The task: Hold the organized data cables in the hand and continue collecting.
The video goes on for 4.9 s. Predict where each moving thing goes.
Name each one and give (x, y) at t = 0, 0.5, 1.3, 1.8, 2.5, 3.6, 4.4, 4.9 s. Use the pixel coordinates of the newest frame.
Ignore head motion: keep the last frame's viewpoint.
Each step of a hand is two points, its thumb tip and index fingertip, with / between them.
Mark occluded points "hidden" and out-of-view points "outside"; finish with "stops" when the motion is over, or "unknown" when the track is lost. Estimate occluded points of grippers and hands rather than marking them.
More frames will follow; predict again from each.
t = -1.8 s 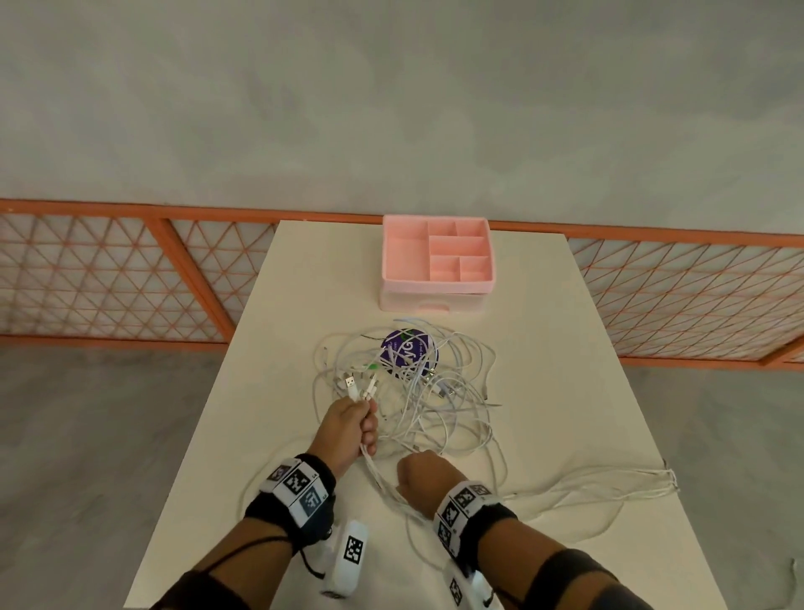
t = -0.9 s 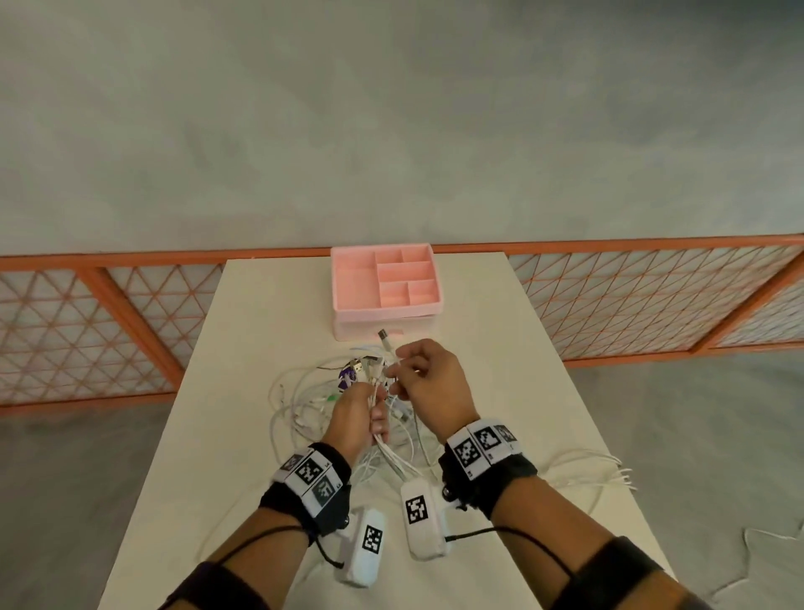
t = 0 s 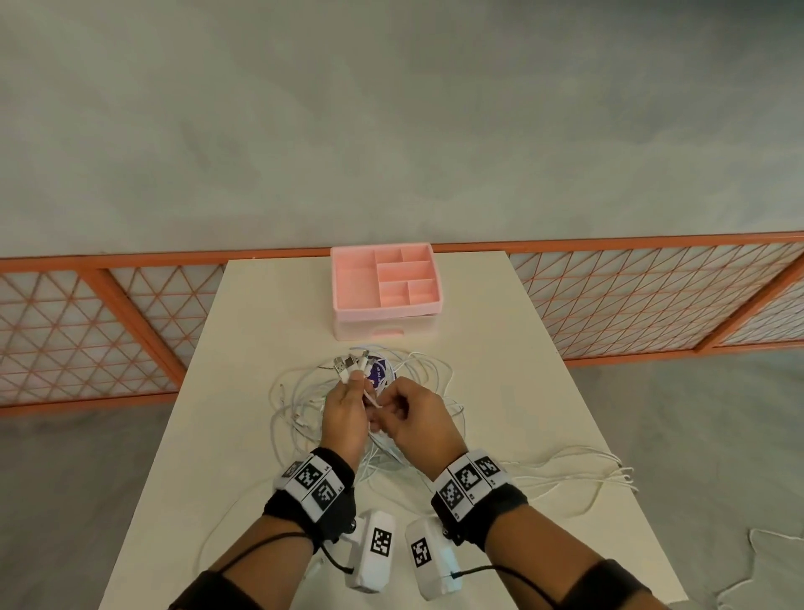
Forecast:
single white data cable: (374, 401) (455, 442) (402, 351) (405, 385) (457, 289) (389, 362) (427, 295) (452, 328)
left hand: (355, 373)/(372, 392) (338, 352)/(351, 378) (388, 362)/(399, 372) (391, 377)/(388, 389) (365, 388)/(369, 396) (373, 384)/(377, 394) (391, 372)/(392, 389) (374, 364)/(383, 375)
right hand: (379, 413)/(380, 410) (467, 444)/(464, 446) (419, 348)/(408, 343) (404, 386)/(413, 394) (475, 299)/(463, 314) (389, 363)/(405, 364) (412, 351)/(404, 307) (427, 332)/(433, 340)

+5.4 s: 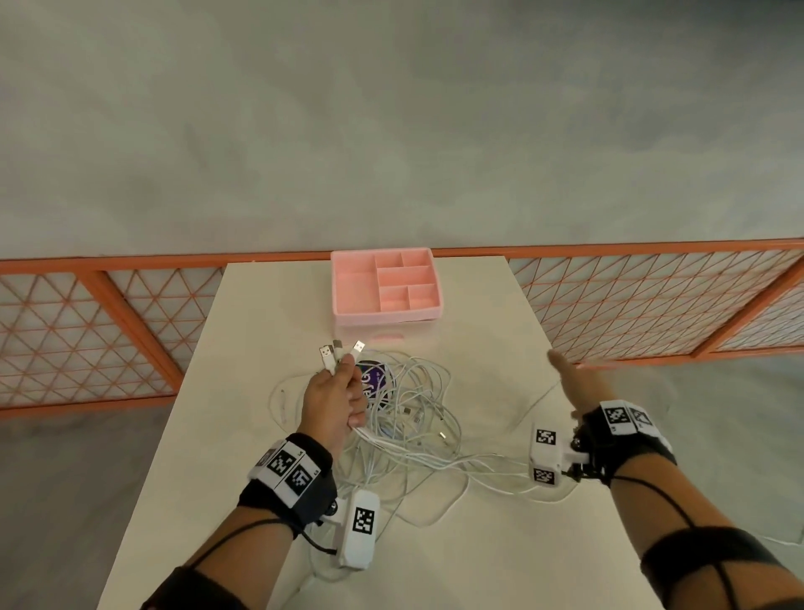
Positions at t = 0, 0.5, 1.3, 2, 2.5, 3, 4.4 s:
bundle of white data cables: (377, 443) (375, 401) (401, 468) (392, 486) (384, 483) (390, 469) (378, 480)
left hand: (349, 356)/(356, 379) (325, 317)/(339, 336) (347, 366)/(349, 386) (402, 407)/(392, 424) (399, 412)/(394, 429) (393, 397)/(400, 409) (359, 411)/(371, 414)
right hand: (546, 350)/(570, 381) (376, 420)/(395, 431) (586, 400)/(595, 418) (380, 371)/(380, 358) (385, 382)/(374, 379) (379, 376)/(400, 345) (478, 435)/(460, 440)

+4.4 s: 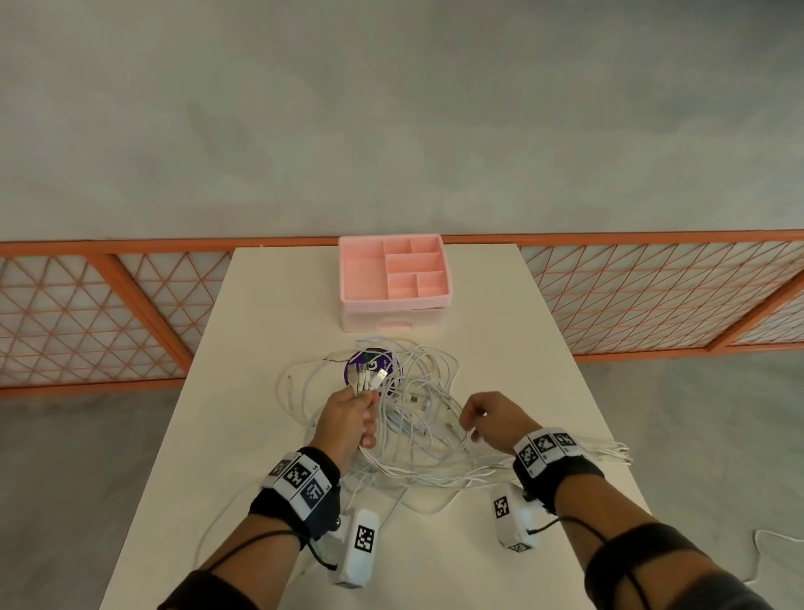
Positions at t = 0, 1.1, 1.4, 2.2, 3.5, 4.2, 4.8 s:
bundle of white data cables: (383, 468) (390, 448) (391, 445) (392, 446) (393, 433) (388, 430) (384, 439)
single white data cable: (467, 434) (434, 346) (385, 369) (389, 383) (408, 383) (436, 331) (435, 303)
left hand: (366, 399)/(377, 402) (379, 383)/(388, 388) (380, 383)/(385, 386) (378, 371)/(387, 393) (386, 350)/(379, 370) (386, 361)/(383, 364) (391, 363)/(394, 370)
right hand: (485, 426)/(467, 430) (432, 335)/(443, 322) (385, 366)/(397, 374) (392, 386)/(386, 385) (415, 384)/(412, 370) (456, 334)/(436, 318) (459, 282)/(443, 305)

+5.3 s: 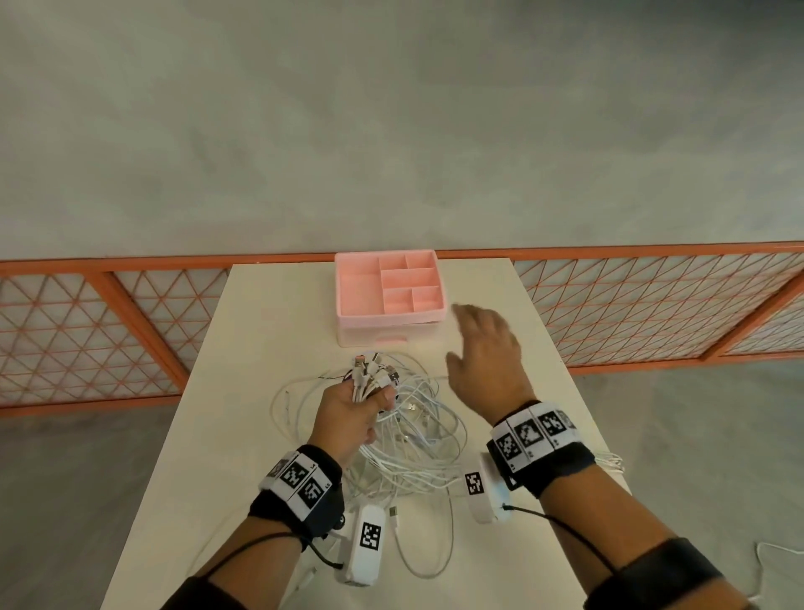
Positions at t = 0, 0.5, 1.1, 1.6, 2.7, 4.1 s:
bundle of white data cables: (383, 463) (378, 467) (377, 463) (404, 419) (412, 462) (346, 473)
single white data cable: (435, 379) (450, 300) (590, 385) hidden hidden hidden
left hand: (389, 389)/(383, 393) (387, 390)/(384, 400) (347, 376)/(357, 397) (386, 337)/(385, 364) (329, 355)/(322, 385) (326, 374)/(319, 402)
right hand: (452, 353)/(453, 311) (477, 291)/(462, 303) (639, 379)/(622, 379) (386, 441)/(390, 432) (628, 449)/(624, 457) (385, 381)/(386, 391)

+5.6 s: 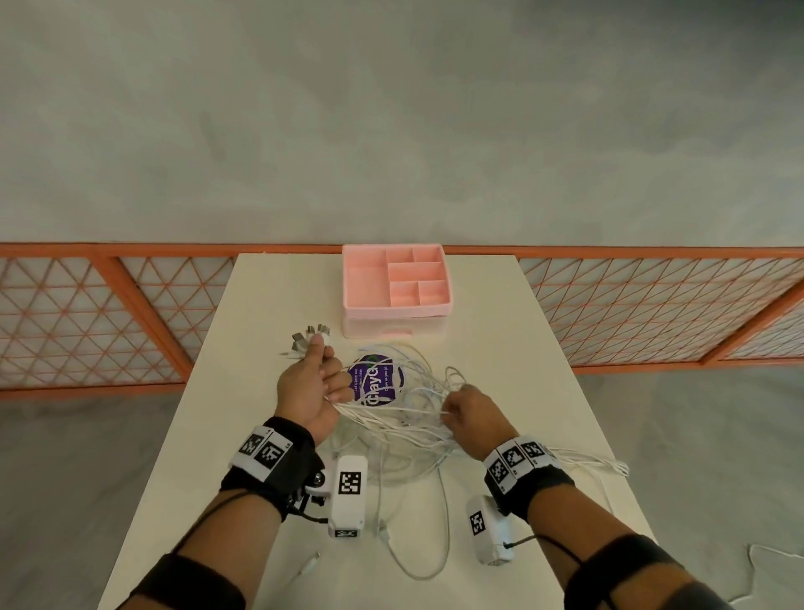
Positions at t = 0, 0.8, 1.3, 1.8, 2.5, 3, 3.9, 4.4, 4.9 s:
bundle of white data cables: (374, 419) (395, 438) (400, 447) (388, 462) (394, 448) (384, 455) (390, 461) (372, 467) (375, 477)
single white data cable: (450, 384) (418, 311) (413, 357) (451, 254) (409, 373) (442, 263) (402, 372) (397, 323) (489, 218)
left hand: (318, 336)/(329, 356) (394, 355)/(404, 371) (405, 367)/(393, 381) (381, 378)/(389, 389) (396, 369)/(390, 377) (377, 375)/(385, 385) (388, 382)/(384, 393) (369, 387)/(376, 394) (362, 400)/(365, 408)
right hand: (445, 414)/(445, 420) (439, 308)/(425, 297) (422, 371)/(416, 347) (469, 238)/(455, 263) (406, 376)/(411, 375) (460, 250)/(451, 276) (405, 370)/(402, 371) (405, 311)/(404, 332) (520, 204)/(502, 223)

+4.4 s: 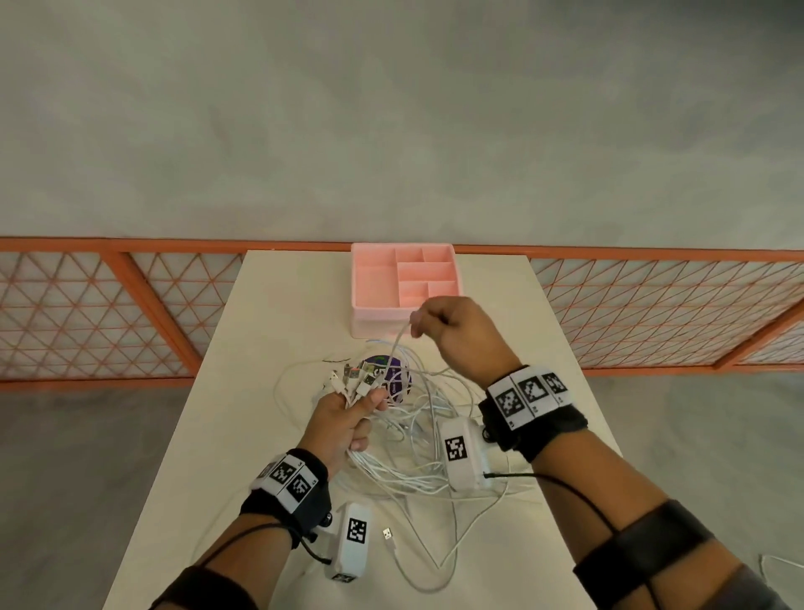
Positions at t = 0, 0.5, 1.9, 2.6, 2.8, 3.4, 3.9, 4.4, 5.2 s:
bundle of white data cables: (379, 473) (382, 482) (383, 477) (412, 439) (432, 420) (429, 383) (444, 402) (404, 523) (356, 549)
single white data cable: (407, 327) (505, 220) (434, 311) (529, 423) (530, 417) hidden hidden hidden hidden
left hand: (378, 391)/(384, 398) (370, 403)/(373, 411) (383, 400)/(385, 410) (359, 329)/(377, 349) (387, 306)/(407, 328) (336, 263)/(359, 283) (281, 303)/(301, 318) (353, 382)/(361, 404) (360, 427)/(333, 453)
right hand: (416, 315)/(414, 336) (538, 207)/(519, 227) (455, 307)/(445, 328) (701, 381)/(691, 389) (584, 340)/(576, 340) (478, 416)/(504, 437) (663, 421)/(672, 447) (614, 518)/(621, 499) (377, 548)/(402, 511)

